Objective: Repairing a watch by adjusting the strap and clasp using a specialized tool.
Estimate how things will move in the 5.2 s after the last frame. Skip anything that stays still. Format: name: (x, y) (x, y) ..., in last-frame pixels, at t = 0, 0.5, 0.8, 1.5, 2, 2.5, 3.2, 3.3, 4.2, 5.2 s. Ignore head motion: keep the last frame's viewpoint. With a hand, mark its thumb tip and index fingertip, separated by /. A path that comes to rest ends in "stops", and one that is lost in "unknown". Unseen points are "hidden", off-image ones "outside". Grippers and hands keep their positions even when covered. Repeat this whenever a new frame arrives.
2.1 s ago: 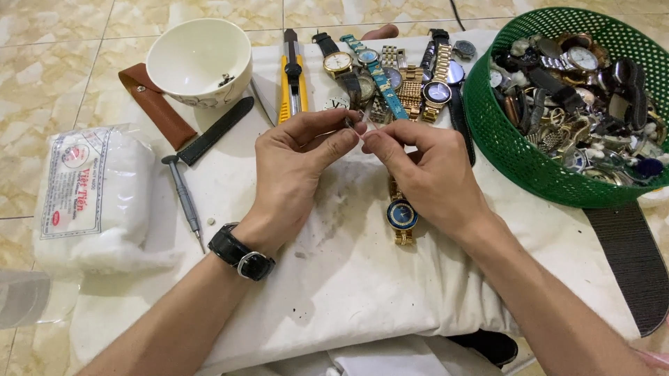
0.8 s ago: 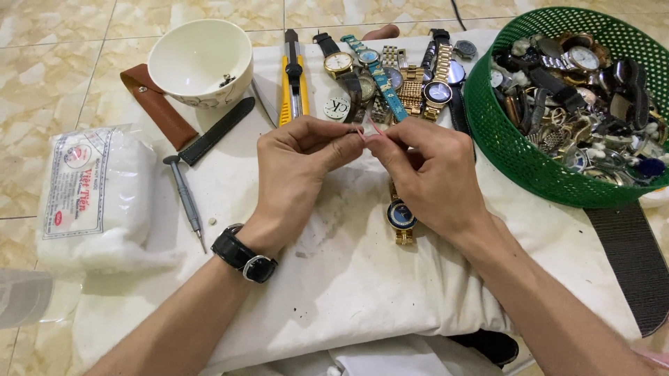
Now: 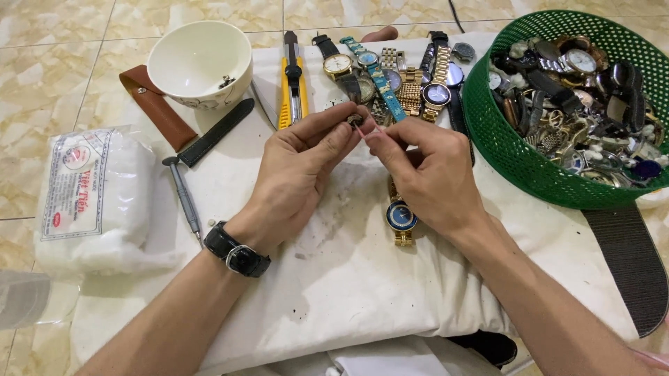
left hand: (343, 132)/(353, 107) (343, 129)/(354, 115) (341, 125)/(345, 128) (340, 128)/(351, 108) (341, 128)/(358, 106) (342, 133)/(358, 103) (340, 129)/(359, 107) (341, 130)/(360, 108) (341, 130)/(358, 110) (344, 132)/(357, 113)
right hand: (372, 140)/(369, 144) (376, 140)/(368, 146) (377, 136)/(367, 142) (375, 144)/(368, 146) (378, 147)/(369, 154) (379, 151)/(370, 150) (379, 152)/(370, 153) (378, 153)/(371, 152) (371, 152)/(376, 153) (366, 150)/(373, 150)

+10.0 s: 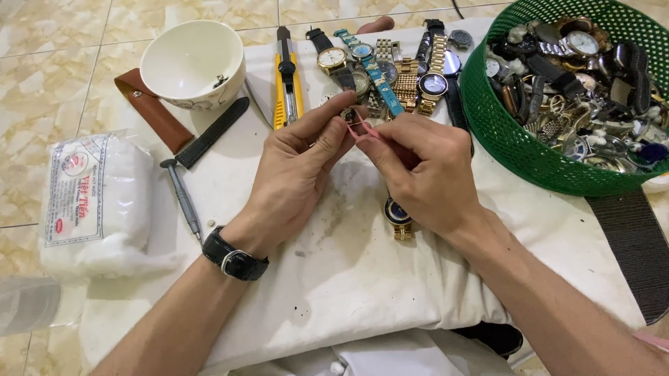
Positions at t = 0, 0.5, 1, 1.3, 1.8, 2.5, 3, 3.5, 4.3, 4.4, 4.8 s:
left hand: (341, 127)/(352, 95) (339, 128)/(352, 102) (338, 131)/(345, 104) (337, 128)/(344, 104) (338, 128)/(343, 106) (334, 125)/(335, 103) (342, 133)/(330, 105) (329, 120)/(343, 94) (335, 126)/(349, 100) (335, 126)/(344, 102) (337, 127)/(344, 104)
right hand: (361, 141)/(365, 143) (364, 142)/(362, 137) (360, 144)/(364, 140) (360, 142)/(362, 135) (359, 143)/(363, 140) (356, 138)/(362, 138) (363, 135)/(361, 134) (359, 139)/(357, 130) (360, 141)/(358, 137) (359, 141)/(359, 142) (357, 144)/(360, 142)

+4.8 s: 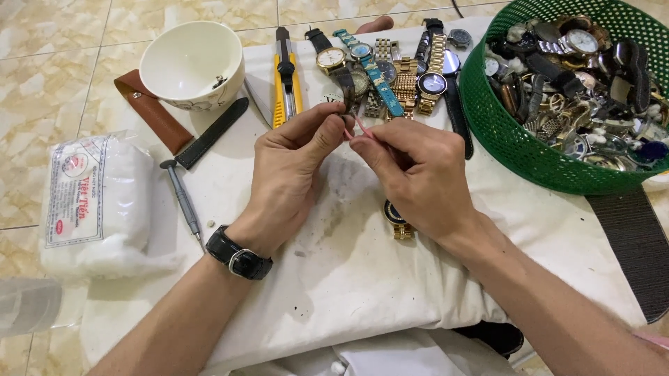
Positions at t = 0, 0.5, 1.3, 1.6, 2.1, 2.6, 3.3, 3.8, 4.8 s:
small metal watch movement: (346, 120) (345, 122) (347, 115) (344, 115) (340, 109) (342, 108) (339, 107) (342, 109) (341, 113)
pink tweezers: (360, 133) (357, 133) (365, 119) (362, 119) (360, 119) (360, 120) (360, 123) (361, 124) (359, 130)
right hand: (356, 144)/(358, 142) (355, 143)/(360, 140) (367, 128)/(361, 120) (369, 129)/(363, 120) (367, 131)/(363, 120) (365, 132)/(362, 118) (363, 135)/(362, 123) (363, 136)/(362, 124) (358, 146)/(354, 136)

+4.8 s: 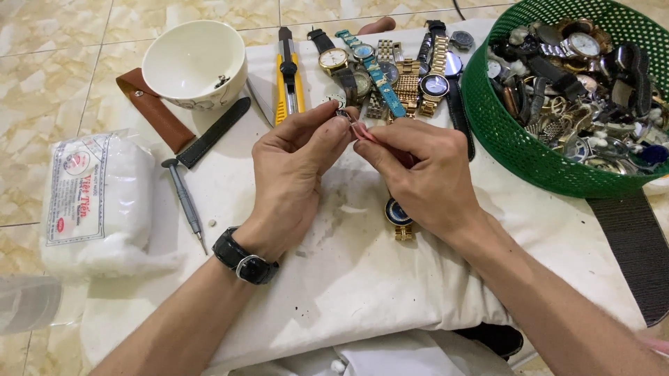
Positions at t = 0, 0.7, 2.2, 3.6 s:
left hand: (337, 130)/(335, 104) (330, 130)/(329, 123) (337, 130)/(338, 110) (334, 127)/(336, 109)
right hand: (359, 147)/(356, 137) (355, 142)/(352, 126) (371, 137)/(362, 150) (368, 137)/(364, 124)

